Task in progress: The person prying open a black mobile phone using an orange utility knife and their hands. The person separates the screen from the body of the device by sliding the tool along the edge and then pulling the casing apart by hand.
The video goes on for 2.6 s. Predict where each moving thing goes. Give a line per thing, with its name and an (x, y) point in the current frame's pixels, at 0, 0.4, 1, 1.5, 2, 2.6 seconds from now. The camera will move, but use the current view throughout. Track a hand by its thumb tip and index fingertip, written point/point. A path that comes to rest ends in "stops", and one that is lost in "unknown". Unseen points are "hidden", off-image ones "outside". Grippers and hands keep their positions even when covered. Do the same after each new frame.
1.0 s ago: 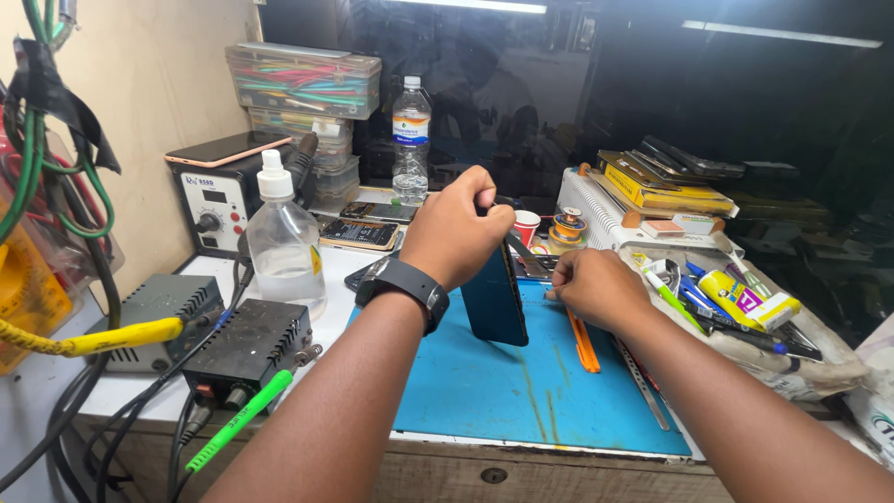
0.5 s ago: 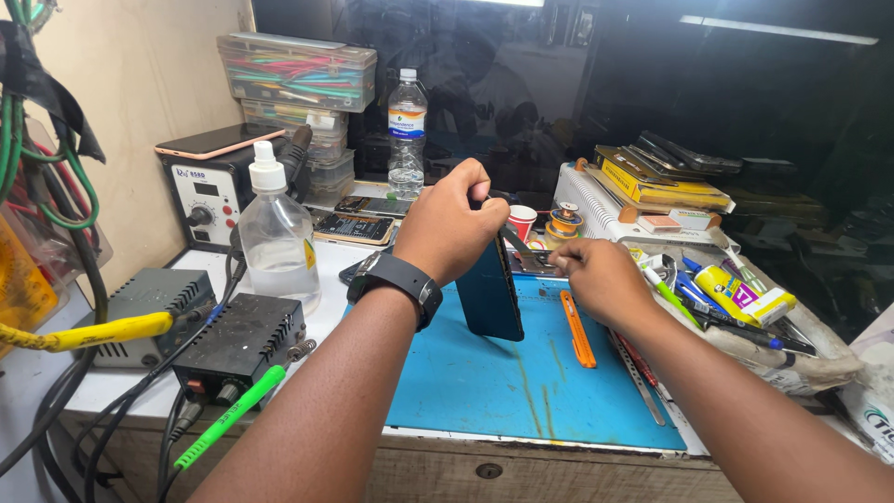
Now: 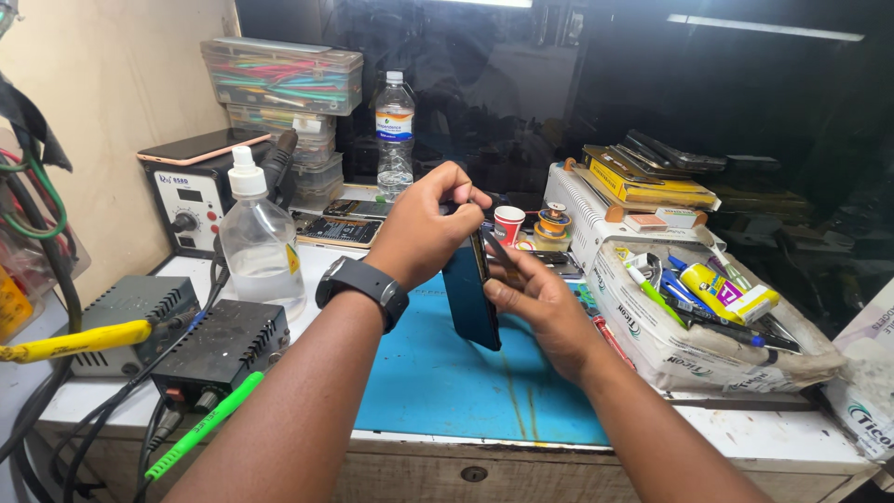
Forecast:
left hand: (474, 208)/(459, 207) (473, 224)/(462, 216) (485, 216)/(481, 220) (485, 226)/(493, 206) (495, 226)/(504, 210) (496, 228)/(511, 208)
right hand: (490, 284)/(483, 249) (476, 311)/(464, 280) (491, 296)/(473, 281) (486, 306)/(493, 256) (489, 308)/(500, 250) (493, 311)/(495, 295)

